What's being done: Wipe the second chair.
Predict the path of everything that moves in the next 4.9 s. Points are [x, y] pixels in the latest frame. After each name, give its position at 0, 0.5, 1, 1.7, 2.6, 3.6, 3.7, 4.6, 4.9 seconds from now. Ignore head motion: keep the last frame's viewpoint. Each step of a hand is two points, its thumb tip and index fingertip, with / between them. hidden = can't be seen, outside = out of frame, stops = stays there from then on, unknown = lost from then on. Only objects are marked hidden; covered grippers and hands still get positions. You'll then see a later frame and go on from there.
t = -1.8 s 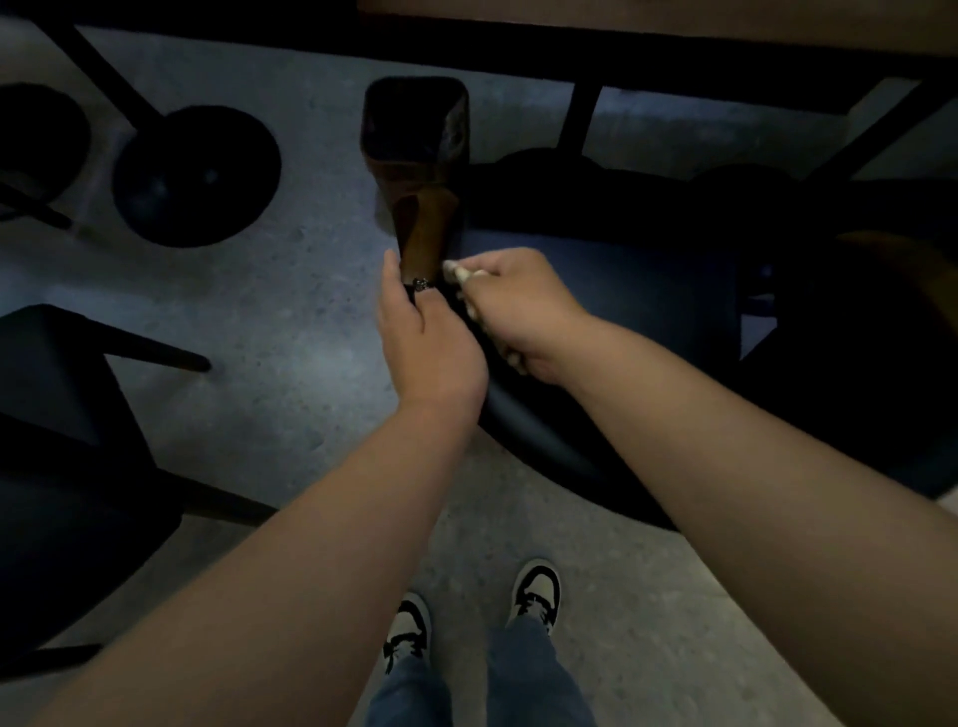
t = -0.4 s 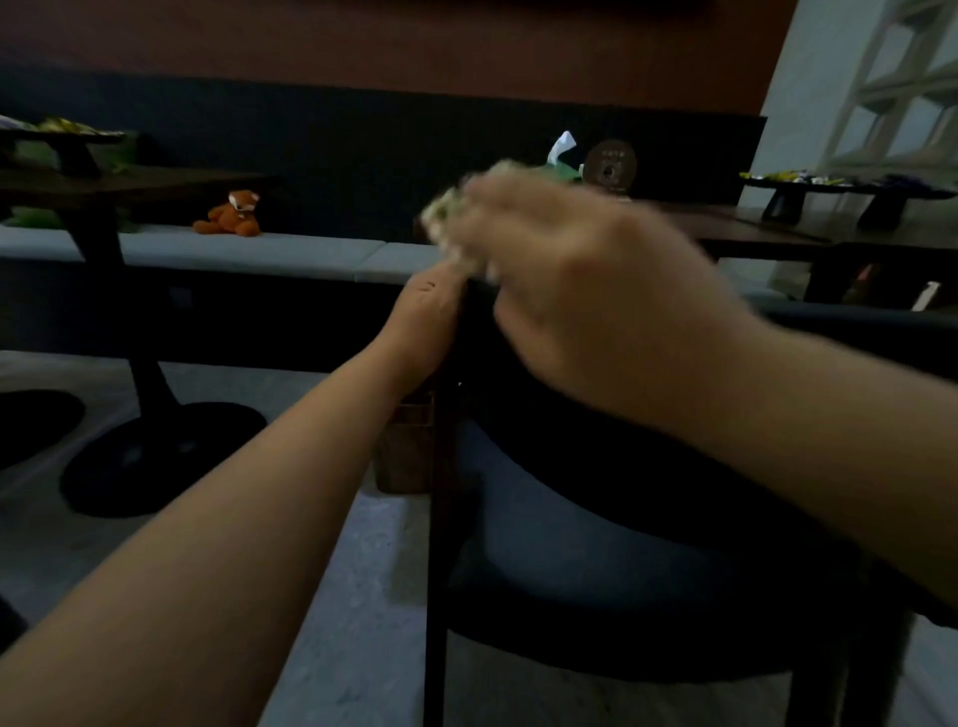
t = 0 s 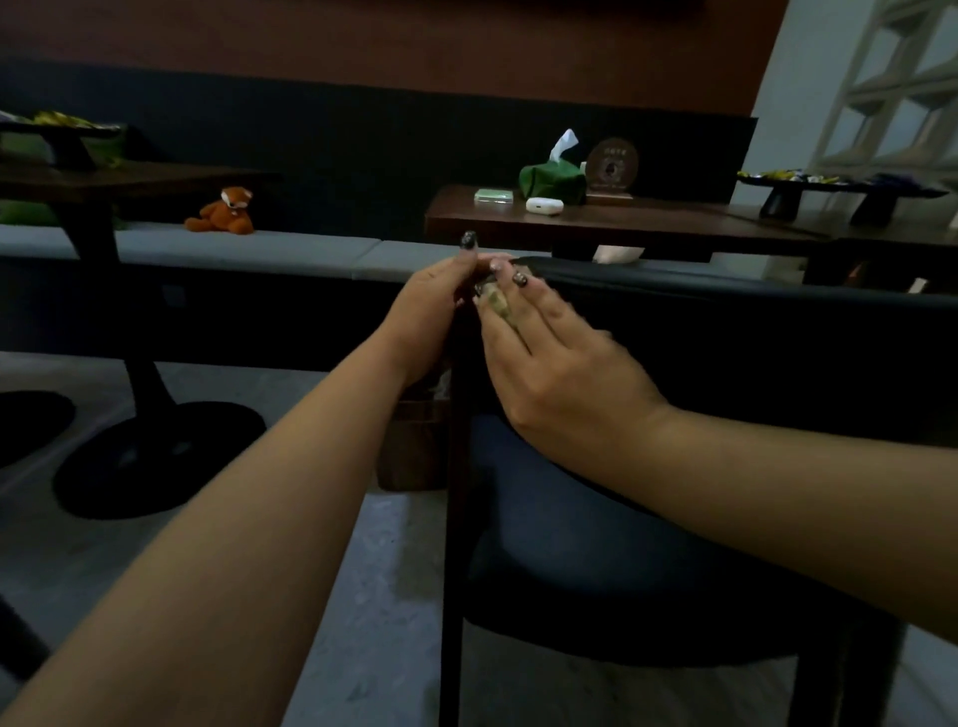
beige checkered cleaning cloth: [498, 297] [477, 400] [469, 370] [588, 310] outside outside outside outside outside
left hand: [474, 251]/[517, 276] [451, 249]/[516, 265] [465, 254]/[519, 261] [483, 264]/[498, 297] outside outside outside outside outside
right hand: [513, 349]/[500, 296] [490, 426]/[472, 392] [476, 409]/[463, 382] [605, 346]/[577, 301] outside outside outside outside outside/[947, 426]

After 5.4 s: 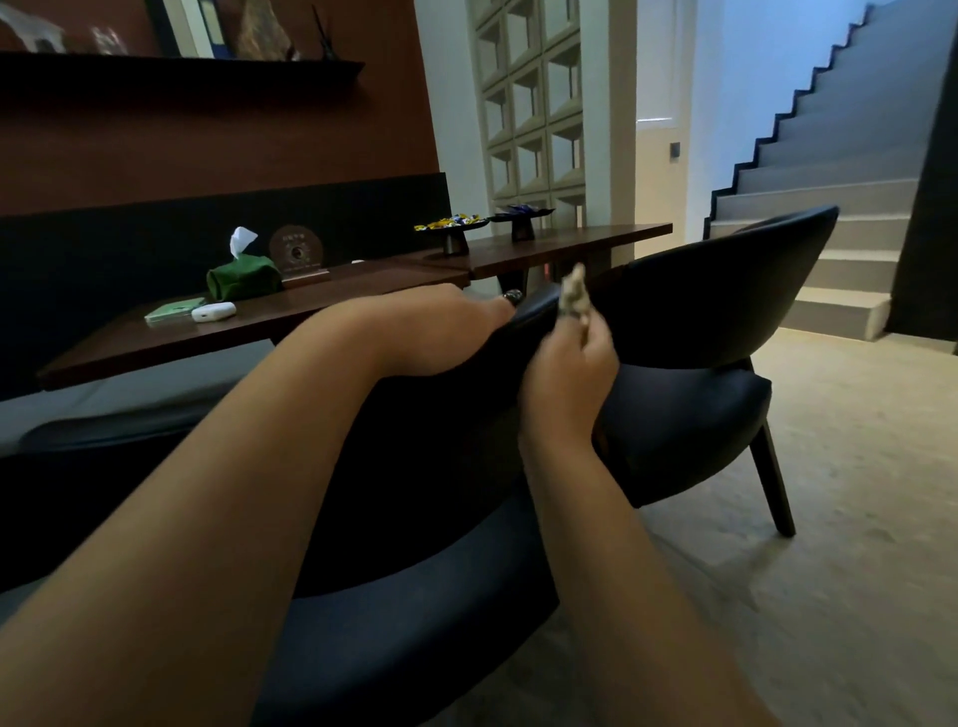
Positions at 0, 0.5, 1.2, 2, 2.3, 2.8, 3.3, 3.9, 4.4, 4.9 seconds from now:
beige checkered cleaning cloth: [575, 300] [549, 443] [539, 308] [447, 558] [371, 428] [375, 597] [233, 477] [190, 530] [207, 608] [81, 535]
left hand: [503, 311]/[506, 333] [509, 303]/[494, 338] [354, 463]/[235, 398] [303, 545]/[334, 506] [323, 550]/[345, 513] [262, 608]/[347, 553] [164, 610]/[271, 550] [161, 606]/[276, 548] [59, 643]/[215, 559] [59, 648]/[214, 556]
right hand: [566, 320]/[560, 298] [542, 461]/[528, 446] [532, 358]/[556, 297] [474, 568]/[437, 558] [407, 451]/[366, 436] [414, 603]/[375, 592] [270, 509]/[217, 484] [211, 562]/[180, 539] [221, 631]/[216, 603] [103, 562]/[75, 532]

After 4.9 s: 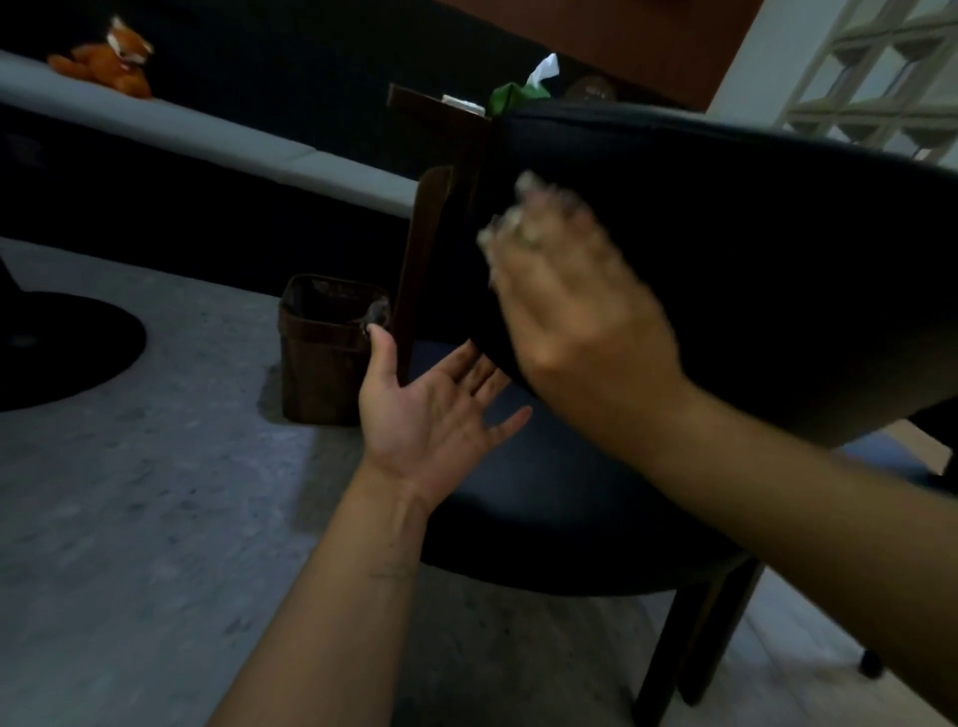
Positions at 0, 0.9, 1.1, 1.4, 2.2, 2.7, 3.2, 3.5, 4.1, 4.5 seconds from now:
beige checkered cleaning cloth: [519, 229] [448, 411] [475, 426] [457, 349] [667, 470] [826, 434] [895, 388] [924, 357] outside outside
left hand: [381, 325]/[497, 335] [358, 347]/[441, 341] [380, 356]/[417, 345] [360, 434]/[386, 413] [630, 429]/[635, 404] [772, 422]/[663, 392] [718, 423]/[647, 400] [726, 419]/[642, 405] unknown
right hand: [524, 267]/[510, 224] [462, 420]/[423, 392] [485, 423]/[468, 388] [511, 337]/[481, 308] [696, 452]/[648, 419] [815, 438]/[808, 411] [887, 376]/[882, 361] outside outside/[919, 186] outside

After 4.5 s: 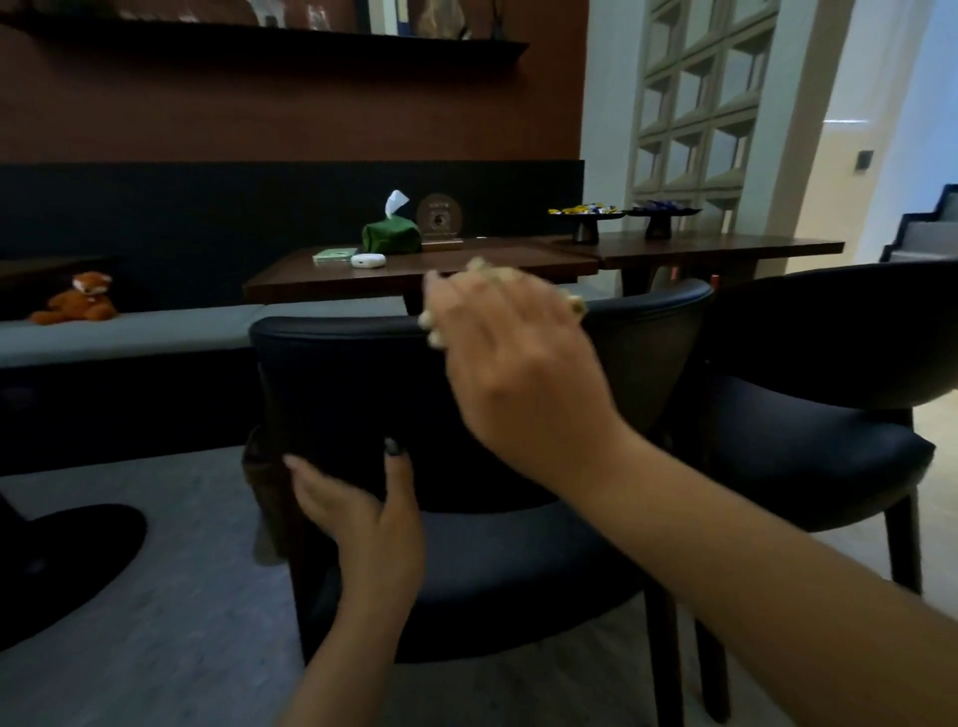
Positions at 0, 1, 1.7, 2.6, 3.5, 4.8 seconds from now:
beige checkered cleaning cloth: [501, 288] hidden hidden [314, 582] [397, 576] [642, 578]
left hand: [390, 438]/[293, 456] [385, 260]/[386, 293] [389, 280]/[387, 325] [260, 640]/[247, 603] [362, 635]/[382, 641] [434, 601]/[443, 613]
right hand: [451, 320]/[445, 284] [406, 257]/[429, 312] [454, 280]/[466, 314] [303, 590]/[320, 545] [408, 617]/[393, 582] [657, 561]/[645, 554]

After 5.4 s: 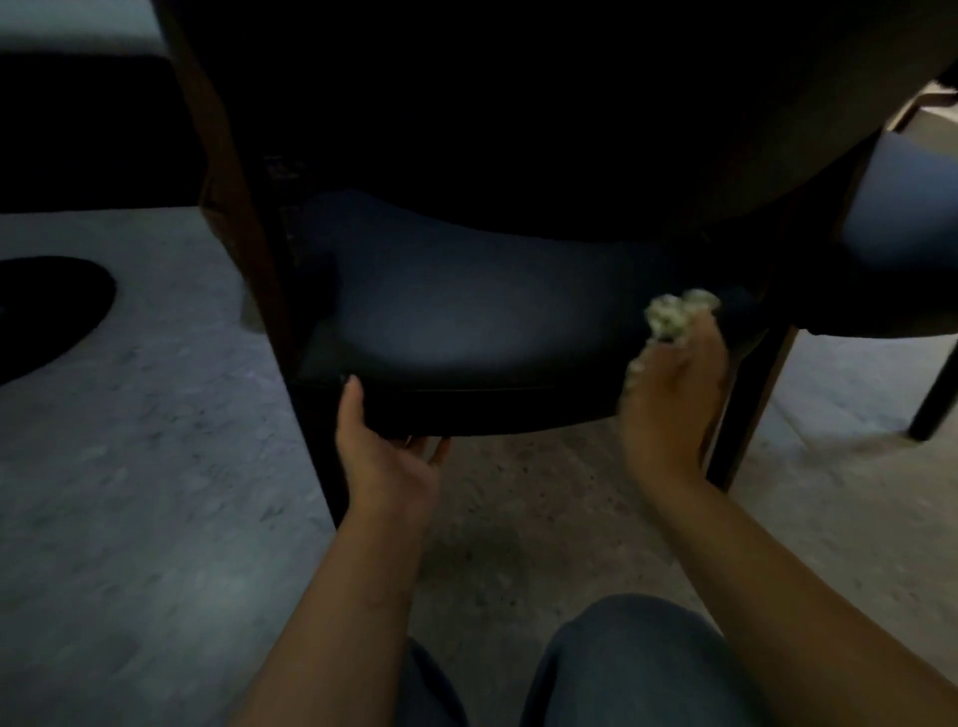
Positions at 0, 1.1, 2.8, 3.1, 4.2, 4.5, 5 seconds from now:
beige checkered cleaning cloth: [674, 319] [336, 394] [634, 404] [509, 440] [411, 397] [530, 404] [539, 399]
left hand: [368, 375]/[396, 369] [258, 417]/[358, 408] [404, 376]/[407, 387] [405, 380]/[397, 385] [342, 377]/[395, 387] [351, 376]/[388, 393] [423, 371]/[434, 385]
right hand: [669, 343]/[687, 309] [366, 440]/[335, 415] [664, 397]/[658, 392] [529, 418]/[516, 397] [447, 430]/[408, 401] [560, 426]/[517, 407] [553, 425]/[529, 398]

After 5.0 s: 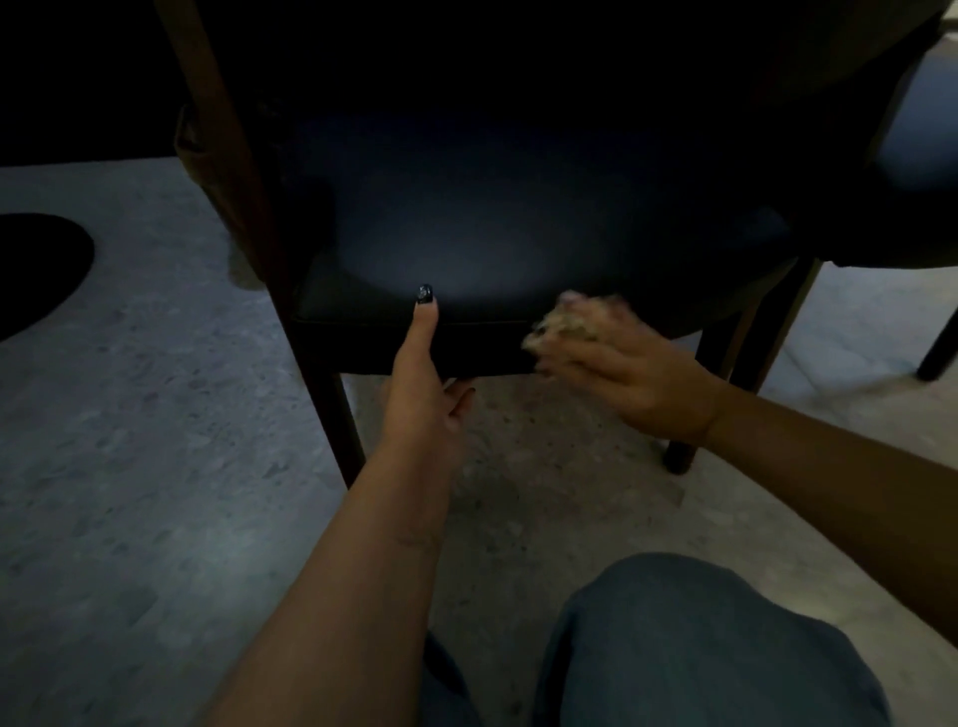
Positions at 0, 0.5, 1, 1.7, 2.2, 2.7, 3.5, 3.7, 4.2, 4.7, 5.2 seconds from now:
beige checkered cleaning cloth: [563, 331] [753, 290] [541, 309] [269, 168] [224, 190] [282, 214] [370, 250] [420, 257] [695, 224] [798, 234] [850, 62]
left hand: [438, 303]/[448, 321] [436, 302]/[437, 320] [371, 316]/[422, 334] [278, 344]/[275, 334] [292, 344]/[332, 333] [326, 345]/[332, 340] [323, 323]/[298, 340] [390, 309]/[274, 284] [662, 258]/[637, 193] [715, 269]/[720, 241] [715, 283]/[724, 262]
right hand: [578, 359]/[551, 331] [703, 300]/[702, 299] [551, 299]/[575, 259] [268, 48]/[245, 77] [233, 237]/[212, 209] outside [394, 278]/[369, 243] [449, 285]/[416, 248] [713, 247]/[689, 211] [830, 194]/[796, 203] outside

